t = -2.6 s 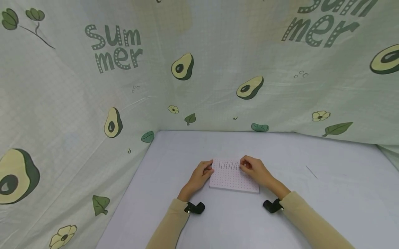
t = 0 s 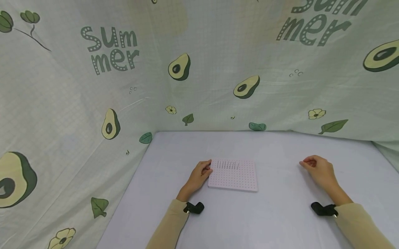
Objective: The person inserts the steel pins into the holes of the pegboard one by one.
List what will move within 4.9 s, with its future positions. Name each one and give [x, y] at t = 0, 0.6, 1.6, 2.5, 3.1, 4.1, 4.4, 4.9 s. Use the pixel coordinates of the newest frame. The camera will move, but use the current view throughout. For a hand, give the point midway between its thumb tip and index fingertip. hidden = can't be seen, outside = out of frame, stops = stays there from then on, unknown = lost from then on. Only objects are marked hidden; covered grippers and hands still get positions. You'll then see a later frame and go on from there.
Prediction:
thin steel pin: hidden hidden [306, 167] [305, 168] [305, 169] [294, 160] [283, 161] [262, 162]
right hand: [307, 164] [313, 167] [314, 171] [313, 172] [313, 172] [299, 162] [287, 160] [266, 161]

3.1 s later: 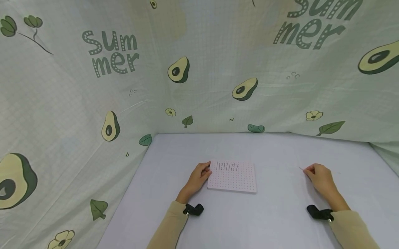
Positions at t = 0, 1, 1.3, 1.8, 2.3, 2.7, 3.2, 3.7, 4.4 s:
thin steel pin: [303, 169] [292, 161] [281, 162] [260, 163] [247, 164] [242, 166] stops
right hand: [311, 173] [297, 163] [285, 161] [264, 162] [251, 165] [246, 167] [243, 167] [242, 169] [247, 170]

